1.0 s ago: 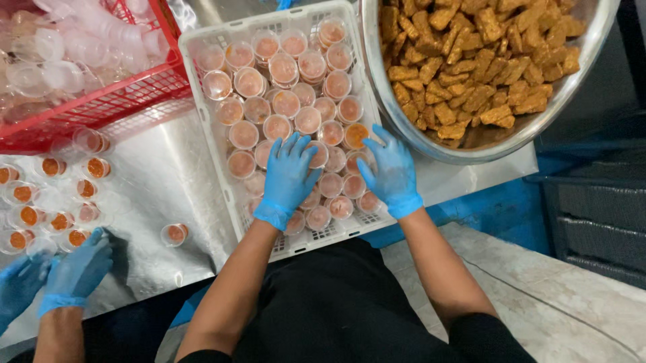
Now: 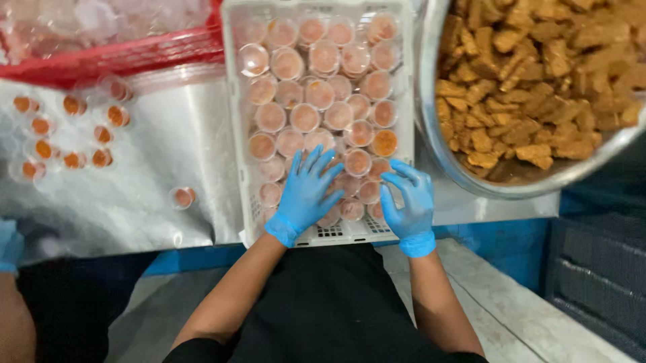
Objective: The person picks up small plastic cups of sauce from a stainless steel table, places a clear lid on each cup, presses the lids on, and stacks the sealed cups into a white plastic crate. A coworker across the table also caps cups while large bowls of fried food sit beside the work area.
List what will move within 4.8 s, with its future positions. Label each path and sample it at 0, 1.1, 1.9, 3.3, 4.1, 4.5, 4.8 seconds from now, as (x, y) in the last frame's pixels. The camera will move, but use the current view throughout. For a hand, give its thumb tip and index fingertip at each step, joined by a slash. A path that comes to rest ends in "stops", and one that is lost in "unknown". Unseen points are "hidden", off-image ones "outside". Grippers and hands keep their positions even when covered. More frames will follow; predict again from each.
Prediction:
lidded plastic sauce cup: (183, 198) (250, 185) (246, 171) hidden hidden hidden hidden
small plastic cup of red sauce: (103, 134) (103, 134) (103, 134) (168, 189) (165, 178) (163, 171) (168, 188)
clear round plastic lid: hidden (121, 154) (121, 154) (165, 186) (164, 175) (163, 169) (169, 186)
left hand: (338, 192)/(339, 165) (168, 216)/(169, 206) (124, 201)/(119, 191) (150, 185)/(153, 183) (158, 169)/(150, 164) (119, 160)/(157, 165) (143, 167)/(161, 175)
right hand: (384, 186)/(386, 174) (242, 188)/(242, 156) (226, 162)/(226, 153) (163, 196)/(153, 183) (136, 153)/(156, 169) (139, 148)/(158, 162) (143, 168)/(169, 173)

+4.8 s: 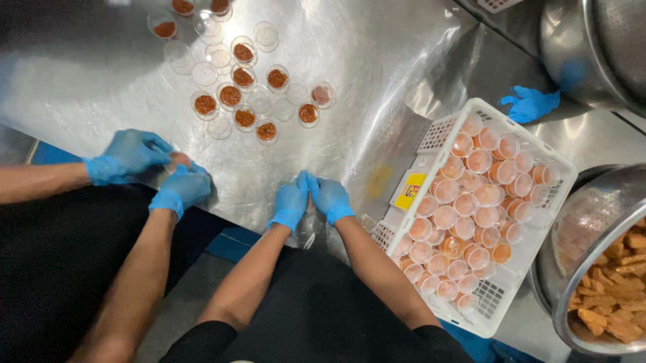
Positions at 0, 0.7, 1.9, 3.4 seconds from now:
small plastic cup of red sauce: (311, 195) (294, 226) (294, 226) hidden
small plastic cup of red sauce: (308, 114) (309, 121) (316, 189) hidden
clear round plastic lid: (311, 193) (294, 225) (294, 225) hidden
clear round plastic lid: hidden (276, 170) (315, 186) hidden
left hand: (308, 170)/(305, 179) (294, 173)/(293, 164) (307, 173)/(313, 164) (301, 148)/(312, 175)
right hand: (308, 171)/(314, 182) (301, 128)/(317, 111) (327, 175)/(321, 174) (317, 162)/(322, 170)

